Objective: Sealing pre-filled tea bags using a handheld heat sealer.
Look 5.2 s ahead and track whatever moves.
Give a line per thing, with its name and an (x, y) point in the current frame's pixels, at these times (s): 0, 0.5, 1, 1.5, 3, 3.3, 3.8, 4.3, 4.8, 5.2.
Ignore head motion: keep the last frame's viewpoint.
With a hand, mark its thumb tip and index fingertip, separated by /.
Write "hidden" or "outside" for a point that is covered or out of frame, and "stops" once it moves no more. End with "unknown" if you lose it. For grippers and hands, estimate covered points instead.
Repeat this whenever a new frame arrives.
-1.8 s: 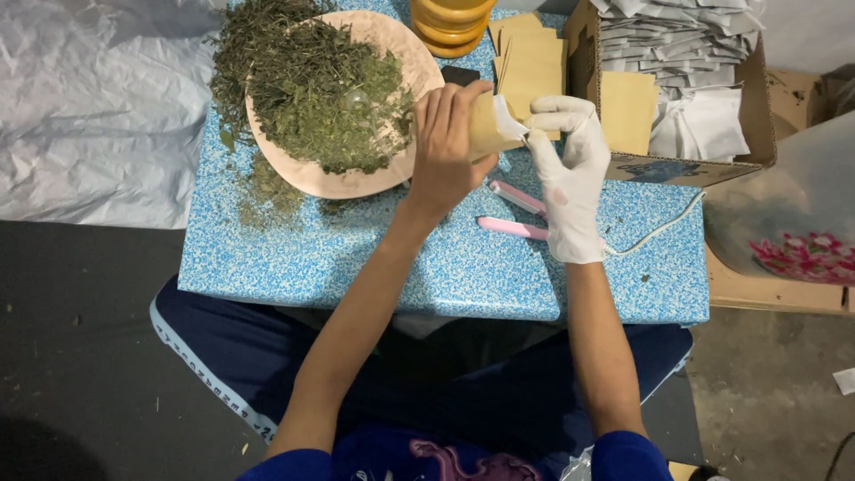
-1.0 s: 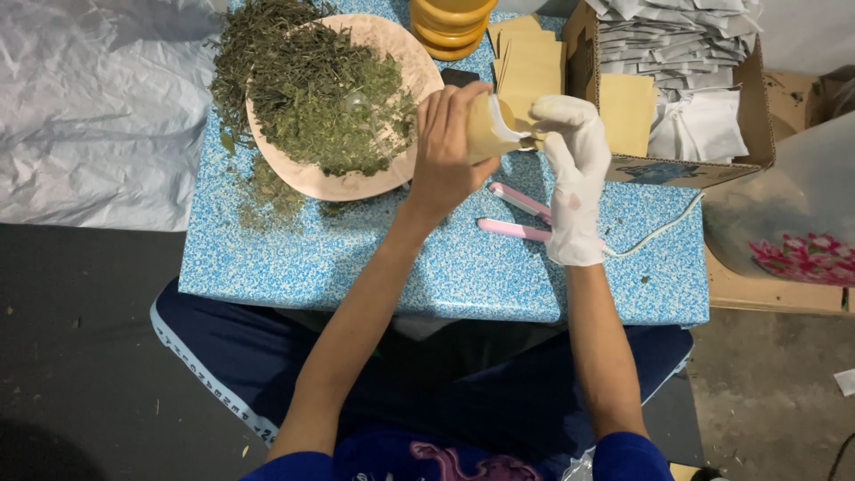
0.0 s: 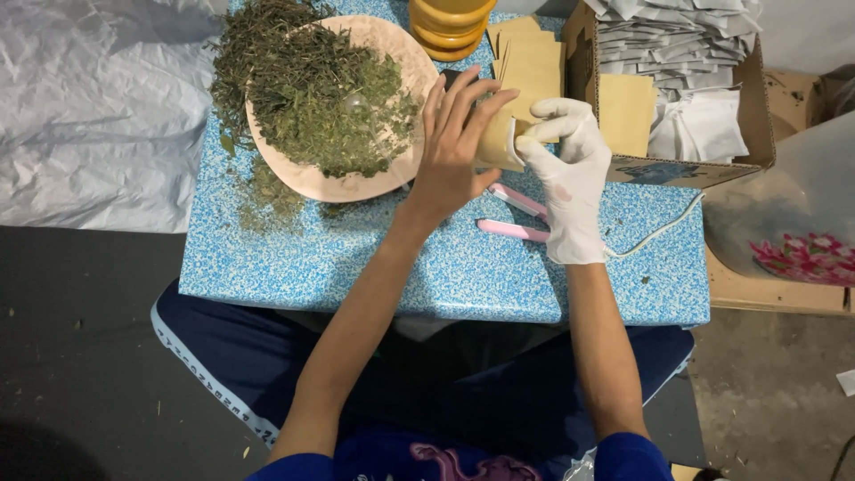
tan paper pouch: (497, 139) (489, 131) (493, 137) (493, 141) (471, 145) (478, 152) (493, 138) (508, 146) (502, 150) (507, 158)
white tea bag: (513, 140) (503, 134) hidden hidden (470, 152) hidden hidden hidden hidden hidden
left hand: (501, 162)/(513, 95) (500, 152)/(495, 85) (526, 166)/(503, 92) (517, 174)/(499, 89) (501, 146)/(472, 105) (513, 147)/(483, 110) (517, 135)/(495, 102) (511, 144)/(498, 123) (497, 126)/(485, 136) (494, 123)/(491, 135)
right hand: (519, 146)/(530, 148) (510, 157)/(500, 144) (485, 178)/(492, 144) (482, 181)/(496, 162) (465, 172)/(496, 139) (455, 173)/(471, 160) (498, 142)/(533, 103) (531, 127)/(590, 80) (518, 135)/(534, 103) (537, 131)/(538, 122)

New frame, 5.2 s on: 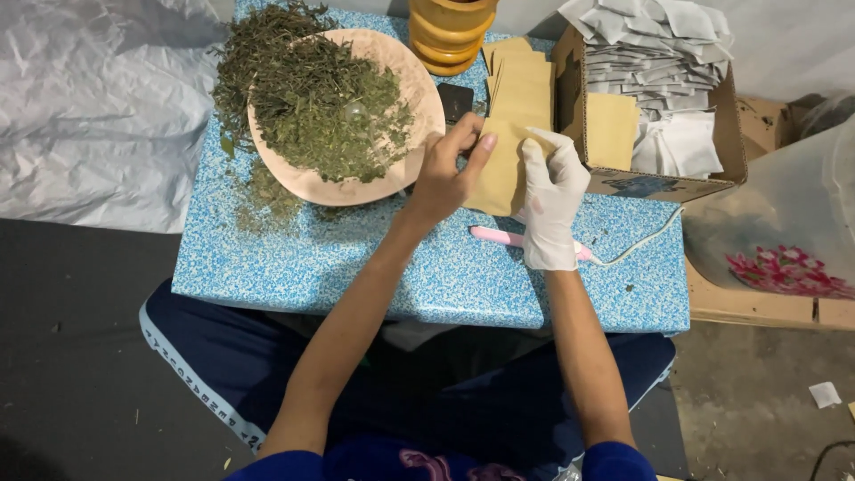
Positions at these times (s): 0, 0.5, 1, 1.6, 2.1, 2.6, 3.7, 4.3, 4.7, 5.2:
tan paper pouch: (504, 168) (502, 171) (500, 171) (486, 148) (482, 153) (481, 164) (483, 167) (481, 168) (481, 169) (473, 180)
pink handheld heat sealer: (514, 237) (514, 237) (514, 237) (514, 237) (545, 213) (525, 136) (522, 155) (524, 156) (524, 157) (506, 167)
left hand: (492, 134)/(489, 146) (506, 153)/(495, 153) (498, 150)/(489, 155) (471, 129)/(461, 130) (460, 137)/(463, 148) (465, 139)/(470, 149) (478, 144)/(478, 151) (477, 147)/(482, 148) (479, 147)/(484, 149) (497, 175)/(481, 148)
right hand: (532, 143)/(533, 135) (534, 136)/(536, 128) (529, 140)/(533, 132) (485, 250)/(534, 189) (515, 224)/(546, 195) (485, 155)/(526, 115) (483, 169)/(521, 148) (480, 173)/(520, 146) (482, 174)/(519, 147) (473, 172)/(502, 155)

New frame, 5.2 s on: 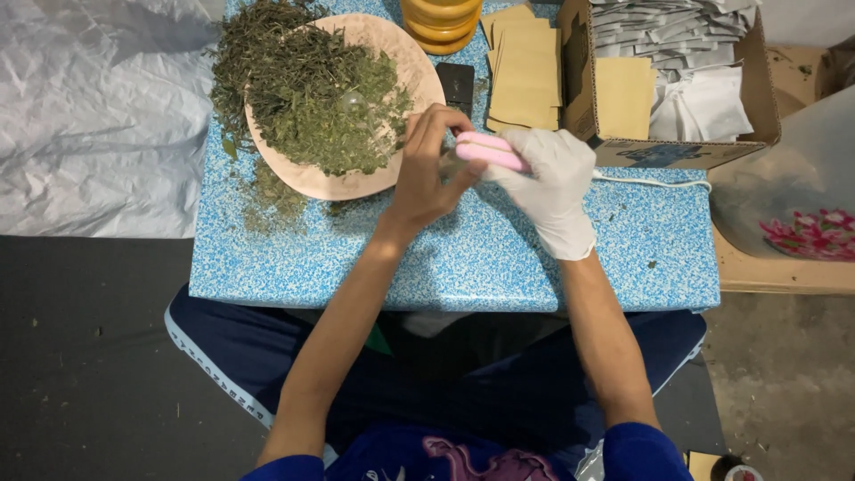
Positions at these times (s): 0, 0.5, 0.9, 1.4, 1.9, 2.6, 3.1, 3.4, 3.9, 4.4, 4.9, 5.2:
tan paper pouch: (468, 168) (479, 187) (473, 182) (479, 186) (485, 191) (492, 191) (497, 177) (495, 177) (491, 173) stops
pink handheld heat sealer: (498, 152) (490, 161) (498, 166) (508, 168) (510, 168) (512, 157) (519, 149) stops
left hand: (490, 161)/(474, 133) (500, 166)/(473, 176) (505, 170)/(475, 179) (518, 190)/(487, 173) (515, 194)/(483, 177) (494, 183)/(481, 167) (487, 158)/(482, 165) (486, 158)/(482, 160) (484, 155)/(472, 164) stops
right hand: (468, 159)/(497, 139) (500, 153)/(492, 158) (532, 145)/(515, 164) (537, 134)/(520, 167) (544, 135)/(519, 156) (529, 135)/(540, 152) (528, 125)/(545, 139) (528, 128)/(544, 141) (529, 124)/(545, 144) (529, 126)/(539, 145) (530, 128)/(540, 145) (540, 122)/(544, 141)

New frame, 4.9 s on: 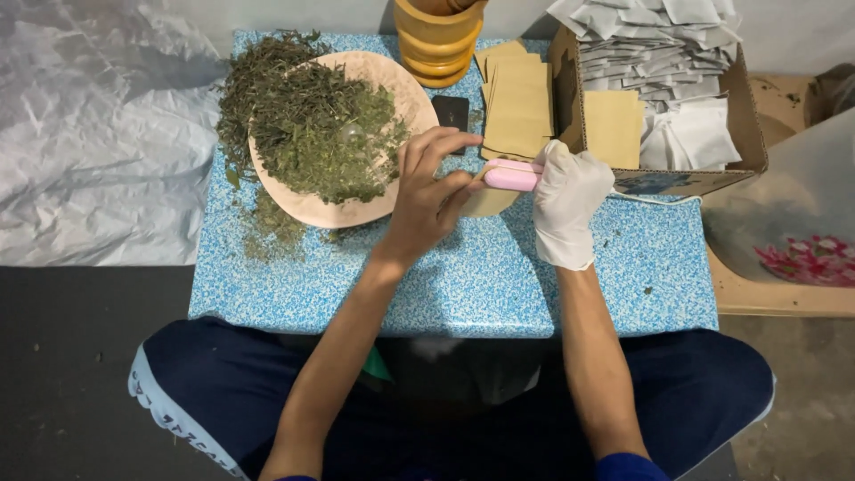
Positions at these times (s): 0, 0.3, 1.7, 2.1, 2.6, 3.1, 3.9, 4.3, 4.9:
tan paper pouch: (490, 198) (492, 196) (494, 193) (493, 193) (490, 191) (486, 189) (481, 184) stops
pink handheld heat sealer: (518, 175) (524, 174) (533, 172) (535, 172) (535, 171) (538, 170) (542, 167) stops
left hand: (488, 178)/(477, 186) (490, 177)/(477, 189) (485, 177)/(471, 189) (485, 178)/(472, 188) (479, 174)/(466, 184) (475, 172)/(460, 180) (466, 163)/(455, 176) (462, 163)/(453, 177) (459, 161)/(450, 176)
right hand: (530, 152)/(541, 168) (540, 147)/(544, 165) (572, 145)/(547, 167) (570, 146)/(551, 164) (576, 143)/(551, 166) (579, 143)/(554, 168) (590, 141)/(559, 161) (588, 139)/(556, 165) (580, 140)/(558, 162)

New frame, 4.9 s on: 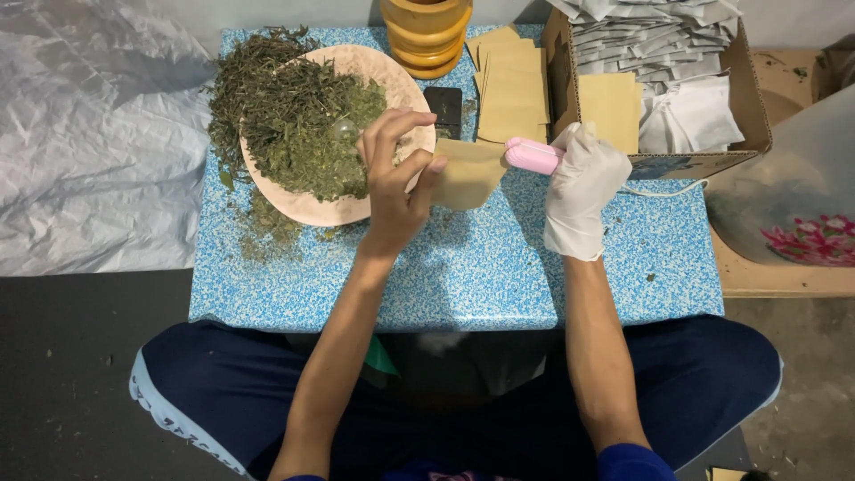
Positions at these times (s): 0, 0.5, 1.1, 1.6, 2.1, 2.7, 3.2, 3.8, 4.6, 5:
tan paper pouch: (468, 175) (466, 174) (435, 161) (445, 165) (448, 167) (467, 185) (468, 197) (468, 208) stops
pink handheld heat sealer: (538, 156) (538, 157) (549, 158) (546, 152) (535, 140) (501, 160) (487, 169) (478, 183) stops
left hand: (448, 154)/(440, 170) (445, 153)/(436, 169) (408, 143)/(411, 157) (421, 146)/(417, 170) (424, 148)/(420, 169) (453, 165)/(450, 176) (460, 173)/(467, 177) (480, 200)/(469, 178) (474, 192)/(473, 182) (478, 193)/(474, 181)
right hand: (573, 128)/(552, 151) (572, 131)/(551, 150) (581, 136)/(554, 158) (595, 135)/(547, 153) (543, 155)/(538, 124) (539, 155)/(517, 154) (513, 158)/(504, 165) (512, 151)/(488, 176) (482, 179)/(500, 185) (492, 173)/(501, 188)

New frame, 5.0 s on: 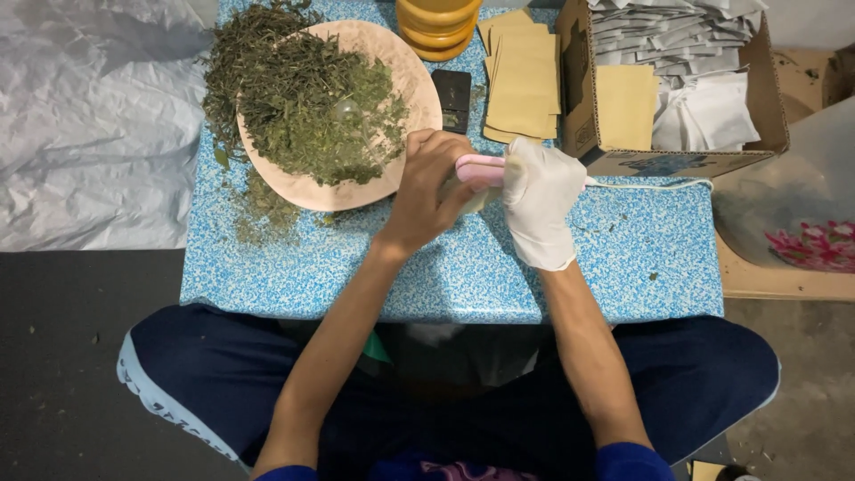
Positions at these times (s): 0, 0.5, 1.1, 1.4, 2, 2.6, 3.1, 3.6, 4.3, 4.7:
tan paper pouch: (481, 195) (479, 189) (465, 174) (460, 173) (465, 169) (467, 166) (466, 165) (463, 161) (463, 157) (462, 154)
pink handheld heat sealer: (486, 170) (487, 168) (485, 152) (480, 149) (491, 143) (497, 141) (500, 142) (504, 141) (512, 139) (515, 138)
left hand: (491, 182)/(487, 169) (488, 180)/(484, 167) (471, 157)/(469, 150) (467, 154)/(465, 149) (465, 150)/(464, 144) (461, 141)/(451, 153) (460, 141)/(451, 152) (456, 137)/(448, 149) (451, 135)/(443, 148) (449, 133)/(441, 146)
right hand: (507, 162)/(512, 178) (508, 162)/(513, 168) (463, 176)/(487, 136) (456, 172)/(483, 127) (460, 156)/(496, 131) (459, 156)/(504, 127) (462, 162)/(508, 127) (479, 150)/(516, 125) (484, 146)/(522, 122) (486, 144)/(524, 122)

